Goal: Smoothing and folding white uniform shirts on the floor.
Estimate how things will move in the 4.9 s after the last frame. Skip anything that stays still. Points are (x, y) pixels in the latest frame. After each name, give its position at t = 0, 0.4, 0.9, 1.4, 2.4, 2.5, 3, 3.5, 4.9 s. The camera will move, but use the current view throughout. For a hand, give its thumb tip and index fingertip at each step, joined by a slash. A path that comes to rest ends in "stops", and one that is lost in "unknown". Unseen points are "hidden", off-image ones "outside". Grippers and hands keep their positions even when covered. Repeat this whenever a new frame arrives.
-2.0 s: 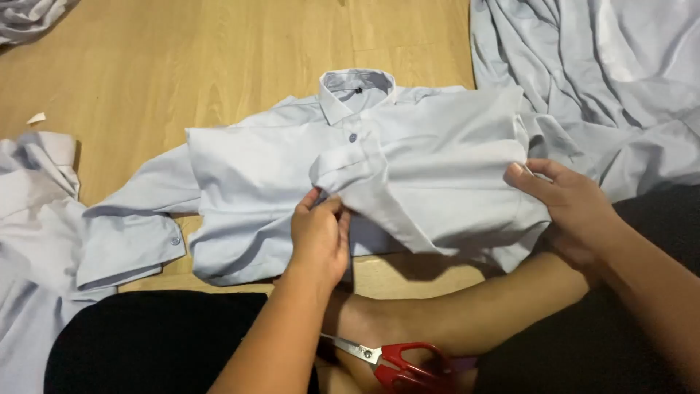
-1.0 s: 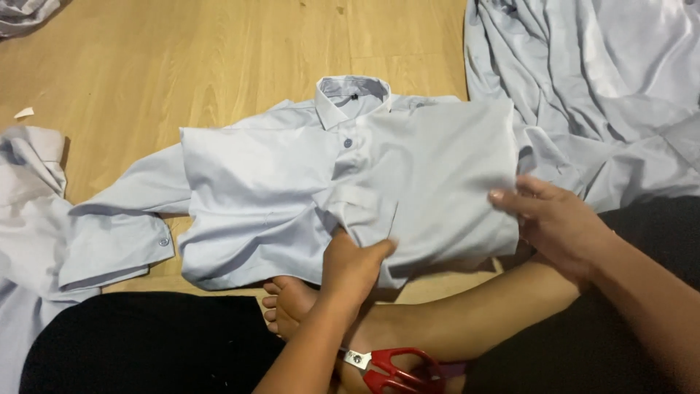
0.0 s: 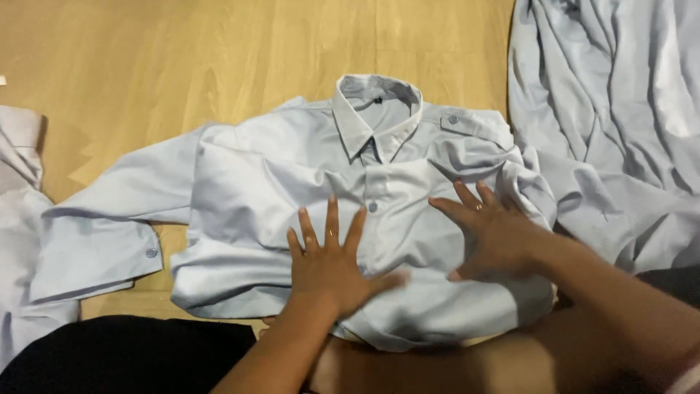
pale blue-white uniform shirt: (370, 224) (371, 219) (368, 220) (372, 226) outside outside outside outside outside
left hand: (406, 279)/(360, 213) (357, 167)/(336, 131) (332, 163)/(312, 139) (317, 143)/(290, 103) outside/(83, 342) outside outside outside outside/(15, 329)
right hand: (448, 283)/(434, 200) (426, 166)/(428, 127) (416, 164)/(424, 137) (435, 168)/(449, 115) outside/(125, 300) outside/(68, 363) outside outside outside

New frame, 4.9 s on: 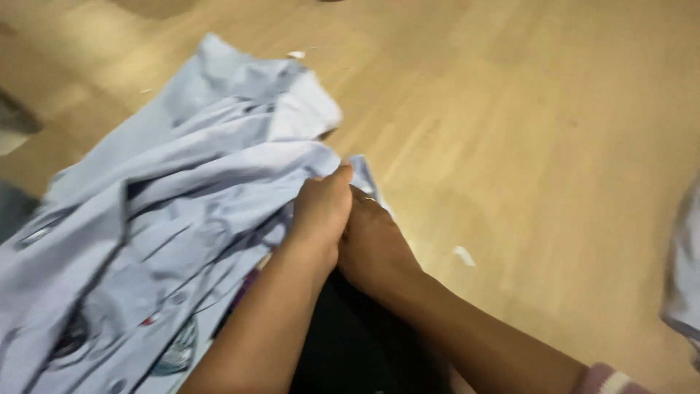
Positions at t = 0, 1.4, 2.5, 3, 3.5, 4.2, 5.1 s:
pale blue-white uniform shirt: (153, 252) (444, 210) stops
pale blue-white uniform shirt with DANO name tag: (687, 263) outside outside outside outside (684, 332) (622, 341)
left hand: (357, 163)/(340, 186) outside (561, 249)/(539, 238) (613, 307)/(594, 300) (575, 323)/(547, 302) (572, 326)/(575, 311) (540, 347)/(539, 353)
right hand: (330, 233)/(333, 207) outside outside outside (666, 385)/(650, 376) outside outside/(600, 360)

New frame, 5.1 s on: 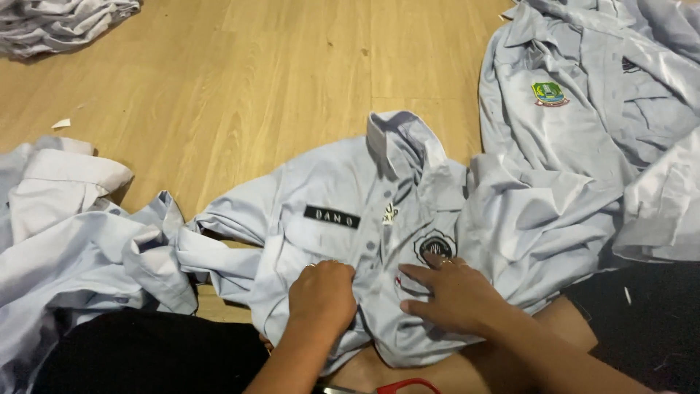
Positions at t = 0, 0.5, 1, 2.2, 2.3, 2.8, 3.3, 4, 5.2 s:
pale blue-white uniform shirt with DANO name tag: (388, 246) (398, 263) (384, 263) (389, 272) (392, 272) (392, 273) (387, 280) (368, 294) (398, 284)
left hand: (333, 291)/(345, 292) (378, 246)/(354, 236) (388, 293)/(378, 290) (340, 215)/(347, 227) (347, 223)/(345, 229) (315, 240)/(316, 233) (280, 234)/(299, 249) (289, 239)/(304, 251) (269, 211)/(259, 218)
right hand: (405, 304)/(401, 264) (437, 254)/(433, 251) (396, 209)/(402, 196) (396, 283)/(406, 279) (400, 283)/(413, 278) (431, 259)/(429, 236) (409, 241)/(408, 243) (411, 236)/(427, 227) (529, 215)/(529, 197)

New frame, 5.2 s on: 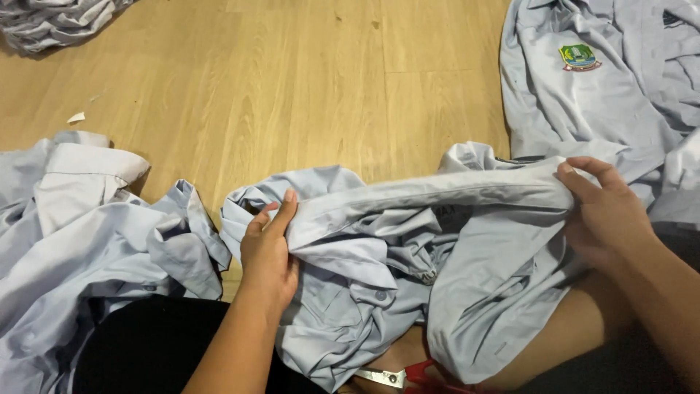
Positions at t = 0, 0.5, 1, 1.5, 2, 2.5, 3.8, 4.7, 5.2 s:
pale blue-white uniform shirt with DANO name tag: (427, 263) (421, 264) (426, 251) (425, 256) (426, 257) (423, 259) (410, 251) stops
left hand: (292, 192)/(281, 200) (336, 228)/(327, 237) (322, 204)/(302, 220) (381, 250)/(353, 232) (368, 251)/(346, 247) (366, 242)/(357, 241) (398, 256)/(373, 244) (392, 261)/(389, 255) (399, 261)/(390, 265)
right hand: (565, 187)/(564, 167) (524, 210)/(529, 200) (514, 169)/(541, 190) (463, 240)/(481, 243) (471, 248)/(478, 255) (450, 241)/(451, 241) (408, 264)/(420, 264) (394, 265)/(402, 280) (401, 263)/(411, 272)

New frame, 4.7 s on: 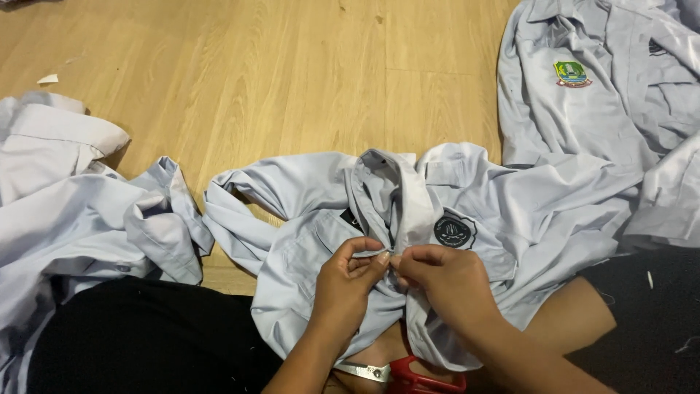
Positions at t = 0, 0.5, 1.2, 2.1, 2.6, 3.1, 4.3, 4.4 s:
left hand: (387, 256)/(383, 251) (394, 257)/(386, 260) (382, 242)/(371, 252) (398, 260)/(390, 263) (390, 262)/(389, 264) (385, 259)/(381, 261) (370, 248)/(366, 275) (372, 248)/(367, 275)
right hand: (390, 260)/(398, 276) (397, 259)/(406, 269) (414, 258)/(418, 259) (402, 271)/(409, 286) (390, 265)/(409, 282) (401, 264)/(397, 267) (380, 268)/(382, 277) (382, 265)/(385, 277)

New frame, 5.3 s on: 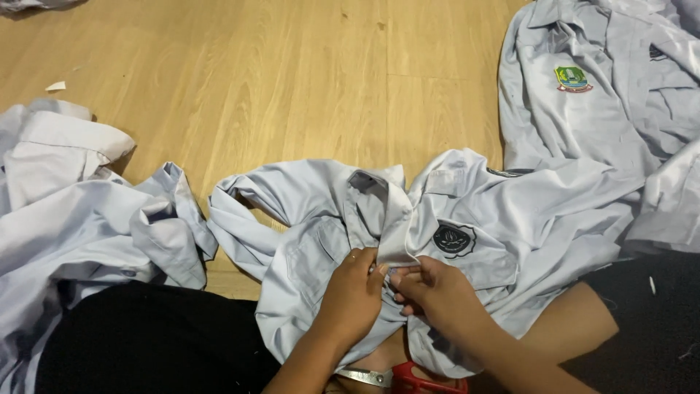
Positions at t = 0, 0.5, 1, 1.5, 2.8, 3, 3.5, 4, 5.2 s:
pale blue-white uniform shirt with DANO name tag: (407, 250) (409, 254) (413, 259) (414, 260) (417, 261) (417, 262) (415, 266) (416, 266) (416, 256)
left hand: (384, 266)/(382, 266) (402, 277)/(394, 275) (399, 269)/(392, 270) (394, 239)/(365, 245) (397, 232)/(376, 239) (405, 233)/(370, 238) (400, 249)/(381, 242) (366, 253)/(371, 229) (363, 212)/(367, 205)
right hand: (394, 278)/(397, 281) (429, 242)/(434, 225) (443, 256)/(449, 246) (441, 250)/(452, 227) (442, 228)/(453, 238) (451, 224)/(474, 253) (427, 246)/(455, 235) (462, 246)/(473, 246) (464, 230)/(458, 211)

